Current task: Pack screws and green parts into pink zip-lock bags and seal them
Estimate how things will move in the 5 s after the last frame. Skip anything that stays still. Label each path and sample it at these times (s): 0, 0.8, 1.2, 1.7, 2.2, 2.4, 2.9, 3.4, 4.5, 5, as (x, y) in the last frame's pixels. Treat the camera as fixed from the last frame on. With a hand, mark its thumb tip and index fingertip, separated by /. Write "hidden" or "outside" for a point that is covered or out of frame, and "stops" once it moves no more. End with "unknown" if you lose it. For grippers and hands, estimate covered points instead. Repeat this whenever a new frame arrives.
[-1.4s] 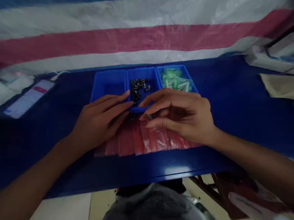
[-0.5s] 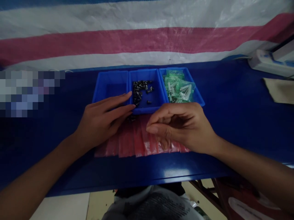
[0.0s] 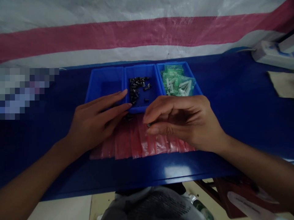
left hand: (123, 111)/(129, 107) (122, 112)/(131, 106) (116, 112)/(128, 107) (115, 112)/(129, 105) (115, 111)/(130, 107) (112, 111)/(129, 107) (119, 113)/(129, 105) (121, 112)/(129, 106) (113, 110)/(131, 96) (110, 111)/(129, 94)
right hand: (144, 135)/(146, 126) (148, 118)/(134, 122) (125, 123)/(130, 126) (128, 124)/(133, 124) (126, 127)/(132, 126) (125, 124)/(131, 124) (144, 131)/(131, 134) (148, 132)/(147, 123) (145, 118)/(134, 122) (123, 122)/(132, 123)

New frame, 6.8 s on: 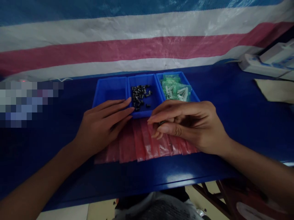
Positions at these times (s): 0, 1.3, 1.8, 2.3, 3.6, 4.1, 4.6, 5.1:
small black screw: (159, 124) (164, 119) hidden hidden hidden hidden hidden hidden
left hand: (129, 116)/(137, 111) (128, 117)/(134, 110) (117, 113)/(133, 101) (116, 113)/(133, 105) (129, 117)/(139, 111) stops
right hand: (156, 132)/(152, 121) (157, 107)/(154, 120) (129, 129)/(131, 130) (121, 127)/(128, 127) (153, 132)/(150, 120) (154, 131)/(149, 123) (162, 107)/(151, 93) (149, 130)/(148, 132)

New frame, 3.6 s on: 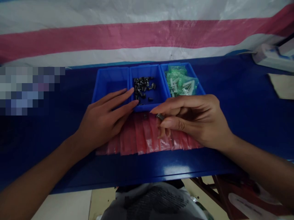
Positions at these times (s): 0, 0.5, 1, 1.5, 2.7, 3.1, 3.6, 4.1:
small black screw: (145, 116) (145, 116) (145, 116) hidden (165, 116) (163, 114) (160, 112) hidden
right hand: (156, 127)/(153, 114) (156, 126)/(152, 117) (166, 100)/(155, 84) (150, 124)/(149, 126) (161, 125)/(161, 118) (160, 124)/(163, 120) (156, 118)/(153, 115) (176, 88)/(164, 58)

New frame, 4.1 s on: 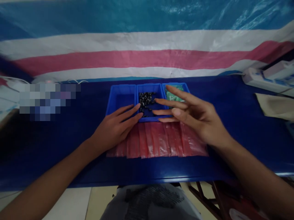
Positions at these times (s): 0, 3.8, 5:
pink zip-lock bag: (194, 142) (147, 125) (128, 98)
left hand: (134, 121)/(143, 116) (147, 134)/(144, 128) (125, 110)/(129, 104)
right hand: (172, 111)/(165, 92) (161, 133)/(156, 136) (168, 123)/(160, 128)

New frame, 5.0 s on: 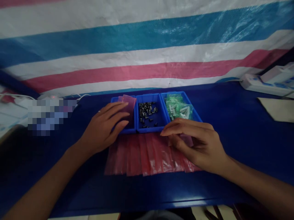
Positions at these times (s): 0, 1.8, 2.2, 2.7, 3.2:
pink zip-lock bag: (127, 109) (127, 119) (126, 117) stops
pink zip-lock bag: (182, 156) (179, 149) (181, 150) (183, 151) (178, 150)
left hand: (124, 122)/(129, 115) (137, 122)/(130, 123) (135, 117)/(136, 108) (143, 133)/(146, 119) (158, 171)/(157, 120)
right hand: (171, 134)/(162, 140) (164, 158)/(184, 159) (177, 150)/(193, 157) (185, 147)/(196, 153) (190, 157)/(201, 174)

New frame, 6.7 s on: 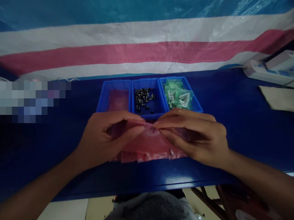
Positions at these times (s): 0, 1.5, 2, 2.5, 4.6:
pink zip-lock bag: (148, 138) hidden hidden (119, 101) hidden
pink zip-lock bag: hidden (183, 145) (172, 139) (181, 141) (148, 115)
right hand: (164, 131)/(149, 134) (174, 118)/(164, 118) (166, 129)/(174, 130) (185, 135)/(204, 147) (183, 134)/(178, 123)

